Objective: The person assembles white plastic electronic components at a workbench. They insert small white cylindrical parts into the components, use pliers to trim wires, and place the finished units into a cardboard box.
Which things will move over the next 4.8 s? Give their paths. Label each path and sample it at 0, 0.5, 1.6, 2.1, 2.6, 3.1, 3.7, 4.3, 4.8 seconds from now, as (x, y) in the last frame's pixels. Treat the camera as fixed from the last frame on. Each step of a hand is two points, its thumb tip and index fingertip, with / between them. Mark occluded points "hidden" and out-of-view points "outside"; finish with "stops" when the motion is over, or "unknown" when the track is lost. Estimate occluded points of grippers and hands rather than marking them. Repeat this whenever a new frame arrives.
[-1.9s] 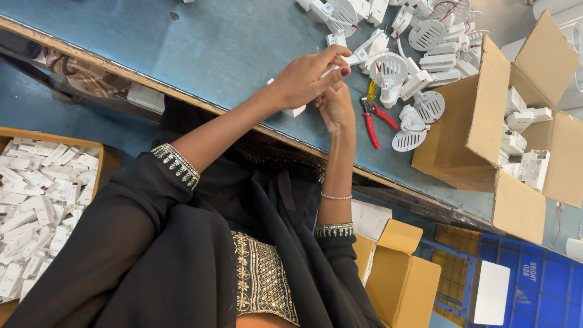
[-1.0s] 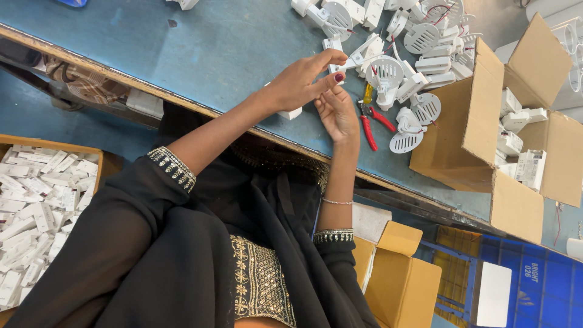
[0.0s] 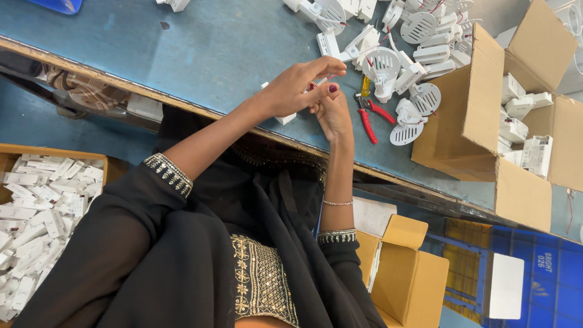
white light fixture with slotted disc: (282, 109) (303, 107) (390, 24) (382, 18) stops
white light fixture with slotted disc: hidden hidden hidden hidden (233, 18) (271, 105) (274, 109) stops
thin white sleeve tube: (321, 83) (332, 93) hidden hidden hidden hidden hidden hidden hidden
thin white sleeve tube: hidden hidden hidden hidden hidden hidden (422, 229) (357, 126) (364, 116)
left hand: (336, 88)/(343, 68) (327, 85)/(330, 63) (368, 32)/(376, 19) unknown
right hand: (319, 85)/(311, 87) (326, 94)/(321, 98) (415, 220)/(415, 215) (341, 278)/(345, 277) (367, 278)/(370, 270) (367, 275)/(365, 274) (419, 212)/(418, 212) (359, 119)/(365, 114) (354, 115)/(351, 108)

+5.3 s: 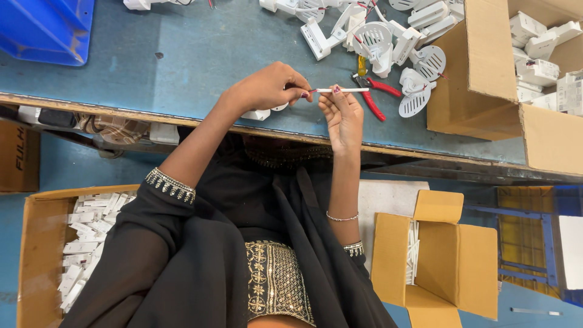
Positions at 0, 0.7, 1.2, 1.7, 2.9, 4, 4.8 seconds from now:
thin white sleeve tube: (343, 90) (341, 90) (326, 89) (311, 82) (308, 76) (303, 83) (301, 88)
left hand: (304, 94)/(309, 99) (299, 96)/(308, 101) (308, 72)/(315, 61) (306, 79)/(320, 60) (296, 69)/(275, 27) (291, 57)/(285, 34) (295, 61)/(291, 41)
right hand: (339, 89)/(332, 89) (333, 92)/(327, 87) (312, 92)/(309, 88) (295, 90)/(292, 90) (304, 81)/(296, 78) (306, 84)/(299, 79) (299, 84)/(296, 88)

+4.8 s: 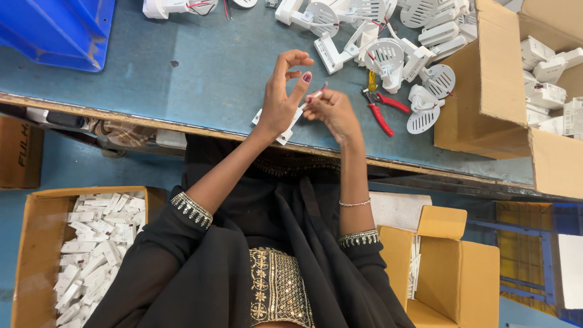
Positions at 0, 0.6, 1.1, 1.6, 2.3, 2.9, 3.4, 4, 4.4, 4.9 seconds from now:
white light fixture with slotted disc: (281, 120) (280, 87) (366, 1) (355, 28) stops
white light fixture with slotted disc: hidden outside outside (253, 5) (282, 49) (297, 113) (299, 99) (304, 99) (293, 97) (297, 102)
left hand: (309, 75)/(305, 56) (289, 86)/(294, 80) outside unknown
right hand: (309, 96)/(306, 99) (339, 94)/(322, 101) (340, 94)/(322, 102) (340, 94)/(322, 102) (309, 102)/(332, 82) (325, 101)/(322, 99) (439, 168)/(437, 166) (418, 267)/(422, 275) (447, 269)/(450, 278) (409, 147)/(402, 142)

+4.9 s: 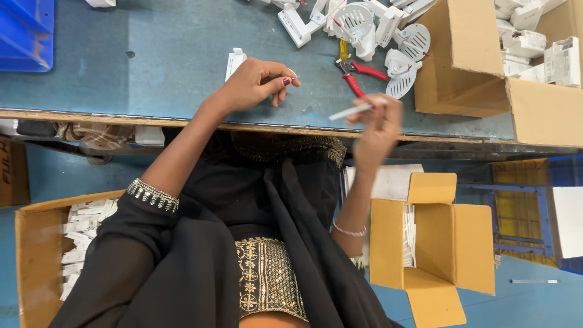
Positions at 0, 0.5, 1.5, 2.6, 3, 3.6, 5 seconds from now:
white light fixture with slotted disc: (246, 70) (244, 68) (235, 69) (232, 67) (233, 66) (247, 78) (249, 79)
thin white sleeve tube: (353, 111) (347, 89) (315, 82) (303, 87) (299, 74) (300, 73) (291, 72)
left hand: (288, 81)/(296, 84) (289, 84)/(290, 86) (286, 90)/(291, 79) (256, 92)/(296, 63) (258, 86)/(294, 60) (252, 72)/(277, 33) (255, 74)/(278, 39)
right hand: (379, 104)/(374, 101) (337, 89)/(334, 85) (306, 80)/(305, 75) (284, 87)/(281, 83) (278, 78)/(274, 82) (280, 81)/(278, 77) (276, 76)/(274, 75)

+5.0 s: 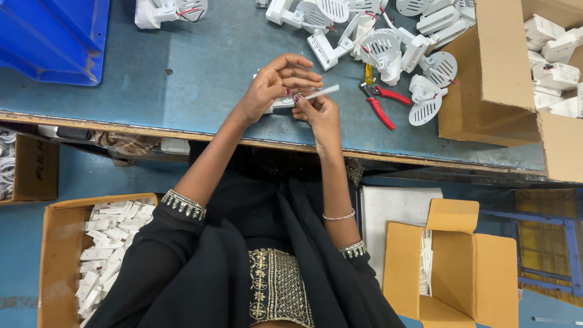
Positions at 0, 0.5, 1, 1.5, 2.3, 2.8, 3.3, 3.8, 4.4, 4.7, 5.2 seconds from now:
white light fixture with slotted disc: (278, 100) (280, 100) (280, 99) (279, 99) (285, 63) (259, 15) stops
white light fixture with slotted disc: (169, 12) (169, 12) (169, 12) (169, 12) (169, 12) (169, 12) (155, 11) (251, 90) (284, 106) (286, 111) (273, 105)
thin white sleeve tube: hidden hidden hidden hidden hidden hidden hidden hidden (467, 250) (451, 176) (339, 95)
left hand: (283, 95)/(308, 65) (283, 96)/(308, 66) (284, 96)/(307, 68) (285, 97)/(307, 68) (281, 58)/(283, 55) outside (189, 20)/(189, 16) (274, 90)/(267, 83) (307, 111)/(311, 106) (304, 118)/(315, 110) (304, 119)/(313, 108)
right hand: (301, 97)/(300, 96) (309, 96)/(308, 98) (308, 97)/(306, 94) (308, 97)/(305, 94) (322, 91)/(305, 100) (328, 94)/(310, 102) (473, 233)/(460, 233) (398, 284)/(403, 297) (455, 259)/(451, 259) (430, 200)/(420, 189) (345, 123)/(338, 118)

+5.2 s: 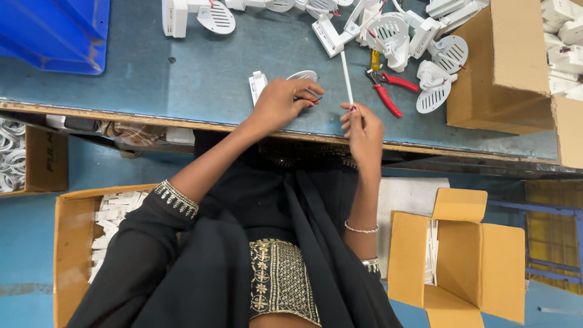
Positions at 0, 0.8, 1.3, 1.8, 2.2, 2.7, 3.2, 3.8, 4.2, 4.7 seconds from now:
thin white sleeve tube: (347, 80) (347, 107) (361, 82) (352, 71) (352, 64) (353, 63) (344, 58) (352, 84) (347, 79) (345, 84)
left hand: (310, 105)/(320, 93) (312, 99)/(322, 79) (313, 99)/(322, 75) (314, 102)/(321, 75) (314, 101)/(322, 75) (314, 99)/(323, 73) (314, 101)/(321, 68) (313, 99)/(314, 65) stops
right hand: (353, 109)/(345, 104) (348, 102)/(349, 99) (355, 82)/(346, 81) (345, 71)/(337, 70) (345, 65)/(337, 65) (345, 65)/(335, 63) (338, 60)/(328, 58) (333, 86)/(331, 81) (329, 84)/(326, 84) (331, 86)/(326, 88)

